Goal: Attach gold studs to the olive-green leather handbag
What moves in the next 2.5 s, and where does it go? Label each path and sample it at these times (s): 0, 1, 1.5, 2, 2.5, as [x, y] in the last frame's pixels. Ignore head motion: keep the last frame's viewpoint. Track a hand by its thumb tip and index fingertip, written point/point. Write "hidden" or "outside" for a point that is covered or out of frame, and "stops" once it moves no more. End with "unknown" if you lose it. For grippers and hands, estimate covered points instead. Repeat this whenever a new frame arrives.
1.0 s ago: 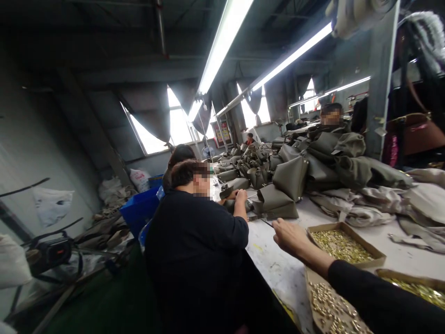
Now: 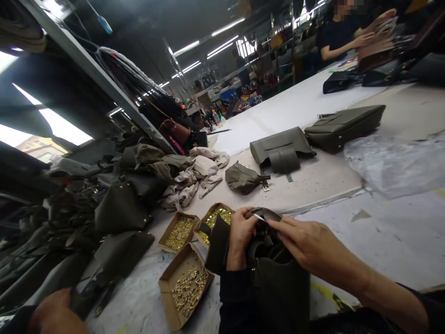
olive-green leather handbag: [275, 274] [280, 273] [281, 276] [286, 279] [287, 282]
metal awl with white wrapped handle: [270, 225] [280, 224] [282, 225] [287, 227] [287, 228]
left hand: [259, 218]/[258, 210] [260, 222]/[258, 210] [264, 215]/[261, 208] [267, 210]/[265, 211] [266, 208]/[264, 211]
right hand: [284, 234]/[267, 225] [292, 230]/[277, 225] [293, 231]/[278, 225] [299, 235]/[283, 229] [296, 234]/[280, 232]

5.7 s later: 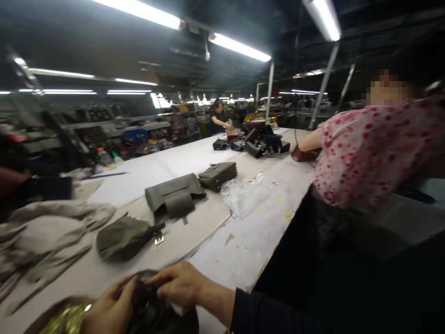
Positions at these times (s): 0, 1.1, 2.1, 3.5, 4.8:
metal awl with white wrapped handle: [163, 295] [166, 303] [159, 303] [175, 304] [161, 309]
right hand: [160, 299]/[144, 287] [165, 305]/[146, 307] [165, 303]/[150, 307] [166, 306]/[149, 300] [165, 321]/[148, 308]

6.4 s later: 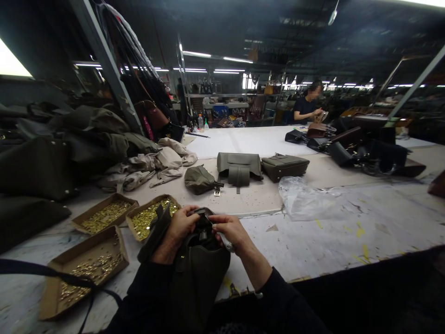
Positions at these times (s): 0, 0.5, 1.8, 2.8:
metal awl with white wrapped handle: [219, 234] [220, 237] [209, 204] [210, 205]
right hand: [214, 230]/[206, 219] [214, 233]/[206, 222] [204, 217]/[204, 210] [205, 215]/[205, 210]

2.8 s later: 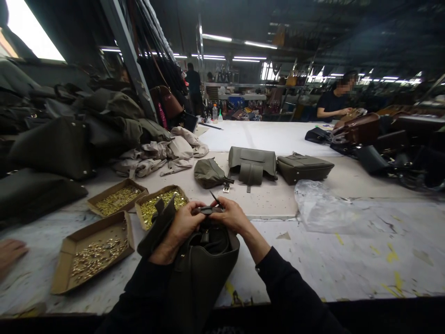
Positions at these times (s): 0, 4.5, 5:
olive-green leather handbag: [202, 263] hidden [195, 278]
metal awl with white wrapped handle: [218, 201] hidden [192, 228]
small gold stud: hidden [102, 217] [191, 221]
right hand: [211, 211]/[212, 206] [103, 221]/[104, 221] [192, 226]/[191, 221]

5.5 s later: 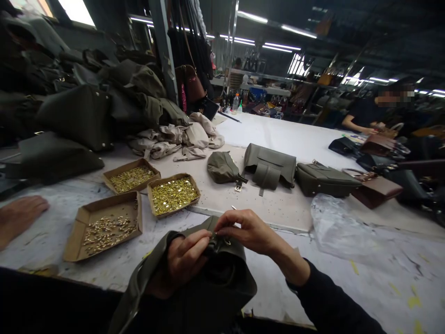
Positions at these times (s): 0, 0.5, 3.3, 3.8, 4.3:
olive-green leather handbag: [209, 286] [211, 287] [215, 277] [215, 280] [214, 285]
left hand: [202, 250]/[209, 241] [207, 252]/[209, 244] [229, 253]/[228, 238] [230, 252]/[227, 238] [228, 255]/[227, 243]

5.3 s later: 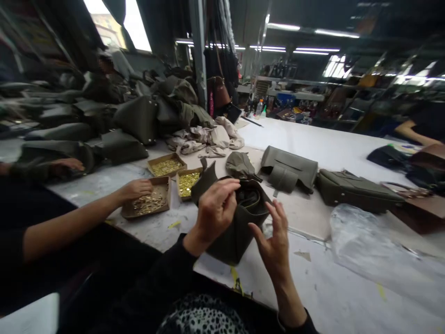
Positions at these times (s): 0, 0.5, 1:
left hand: [233, 196]/[244, 189] [197, 302]/[206, 290] outside
right hand: [256, 224]/[270, 205] [243, 253]/[244, 235] [254, 252]/[247, 243]

